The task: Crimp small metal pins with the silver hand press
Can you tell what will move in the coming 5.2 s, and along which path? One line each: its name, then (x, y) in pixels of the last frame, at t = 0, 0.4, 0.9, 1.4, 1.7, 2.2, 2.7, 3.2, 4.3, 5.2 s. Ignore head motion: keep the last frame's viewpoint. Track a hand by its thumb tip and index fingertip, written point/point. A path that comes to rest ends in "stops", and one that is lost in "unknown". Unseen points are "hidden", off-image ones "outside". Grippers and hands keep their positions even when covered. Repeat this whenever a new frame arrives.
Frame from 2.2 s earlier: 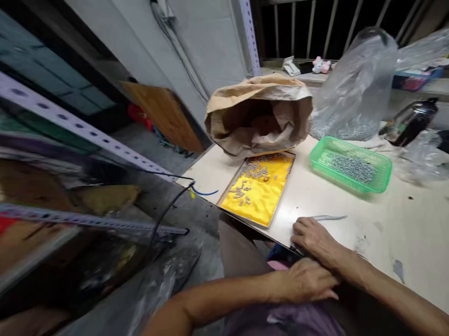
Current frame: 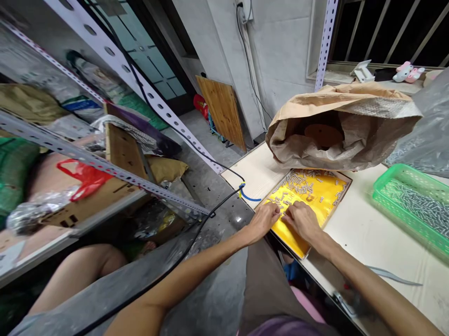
left hand: (276, 215)/(277, 215) (284, 212)/(289, 210) (292, 206)/(286, 213) (284, 212)/(288, 214) (288, 210)/(289, 213) (296, 217)/(290, 219) (299, 213)/(292, 221) (336, 252)/(325, 247) (340, 289)/(334, 290) (341, 293)/(335, 294)
right hand: (285, 215)/(287, 216) (287, 208)/(287, 215) (292, 204)/(290, 206) (288, 215)/(287, 218) (294, 209)/(290, 209) (295, 210)/(293, 214) (297, 209)/(292, 210) (337, 243)/(326, 232) outside/(383, 330) (376, 324)/(395, 279)

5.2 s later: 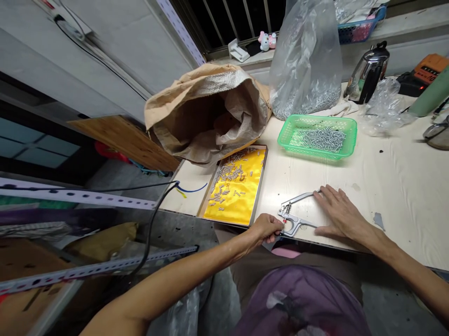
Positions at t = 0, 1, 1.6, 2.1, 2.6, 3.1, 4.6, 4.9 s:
silver hand press pliers: (296, 216) (311, 212) (307, 208) (292, 206) (291, 200) (287, 207) (293, 213) (293, 212)
left hand: (286, 226)/(281, 229) (307, 220)/(311, 204) (311, 214)/(312, 210) (314, 225)/(320, 220) (299, 211)/(306, 208) (243, 192)/(244, 194) (285, 224)/(278, 227) (286, 226)/(279, 230)
right hand: (314, 228)/(313, 193) (316, 219)/(314, 206) (316, 212)/(316, 206) (304, 189)/(303, 190) (263, 205)/(261, 210) (303, 173)/(299, 167) (307, 223)/(302, 191) (306, 222)/(301, 190)

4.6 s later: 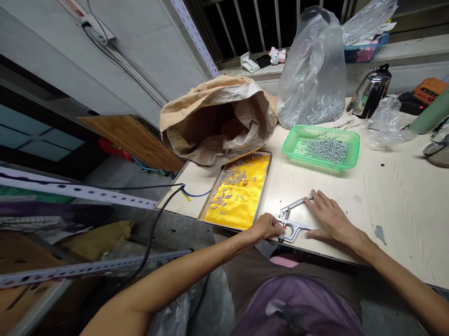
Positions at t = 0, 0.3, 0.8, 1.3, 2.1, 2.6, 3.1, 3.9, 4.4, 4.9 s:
silver hand press pliers: (295, 221) (295, 221) (297, 222) (310, 221) (290, 214) (292, 204) (289, 206) (289, 211) (299, 211) (306, 210)
left hand: (286, 232)/(279, 235) (287, 234)/(279, 238) (283, 232)/(278, 239) (305, 230)/(310, 213) (318, 233)/(320, 224) (308, 235)/(314, 229) (307, 233)/(313, 233) (276, 212)/(273, 215) (284, 221)/(282, 216) (262, 167)/(263, 171)
right hand: (308, 233)/(304, 200) (307, 231)/(303, 199) (308, 230)/(306, 210) (315, 230)/(312, 212) (316, 195)/(314, 196) (277, 216)/(279, 219) (275, 214)/(274, 224) (299, 219)/(300, 218) (312, 214)/(314, 220) (319, 217)/(320, 220)

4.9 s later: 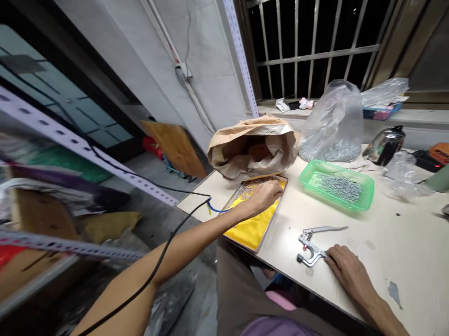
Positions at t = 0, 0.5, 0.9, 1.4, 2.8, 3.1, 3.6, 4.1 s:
silver hand press pliers: (314, 245) (312, 246) (313, 245) (312, 245) (316, 250) (325, 254) (322, 250) (305, 244)
left hand: (279, 193)/(278, 196) (251, 217)/(251, 221) (301, 249)/(297, 254) (301, 252)/(297, 257) (310, 259)/(309, 249) (325, 263)/(331, 245) (328, 254)/(325, 249) (335, 281)/(336, 269)
right hand: (326, 255)/(326, 259) (325, 255)/(326, 260) (326, 255)/(327, 263) (326, 255)/(326, 263) (327, 262)/(326, 244) (332, 266)/(330, 246) (329, 252)/(333, 252) (332, 226)/(332, 230)

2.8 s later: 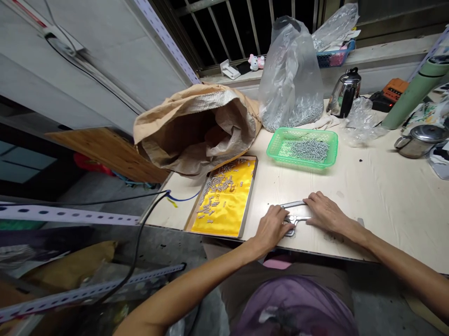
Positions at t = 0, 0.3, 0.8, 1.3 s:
silver hand press pliers: (296, 214) (305, 214) (303, 211) (286, 211)
left hand: (292, 223)/(290, 215) (306, 222)/(309, 205) (308, 213)/(305, 210) (316, 234)/(315, 223)
right hand: (308, 220)/(304, 206) (312, 222)/(309, 206) (309, 211)/(312, 210) (307, 187)/(308, 191)

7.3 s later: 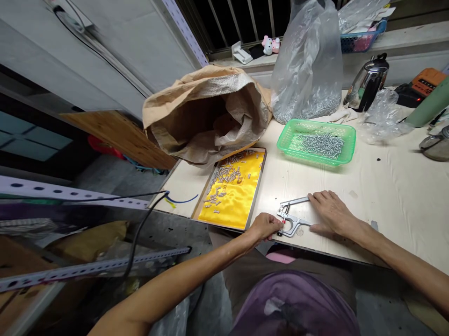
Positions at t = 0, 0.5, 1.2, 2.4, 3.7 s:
silver hand press pliers: (293, 216) (298, 216) (306, 216) (294, 212) (287, 213)
left hand: (287, 224)/(279, 231) (295, 223)/(295, 211) (308, 221)/(306, 220) (324, 233)/(329, 229) (251, 183)/(252, 184)
right hand: (312, 225)/(306, 198) (313, 222)/(307, 210) (314, 218)/(317, 223) (285, 213)/(285, 214) (269, 185)/(268, 184)

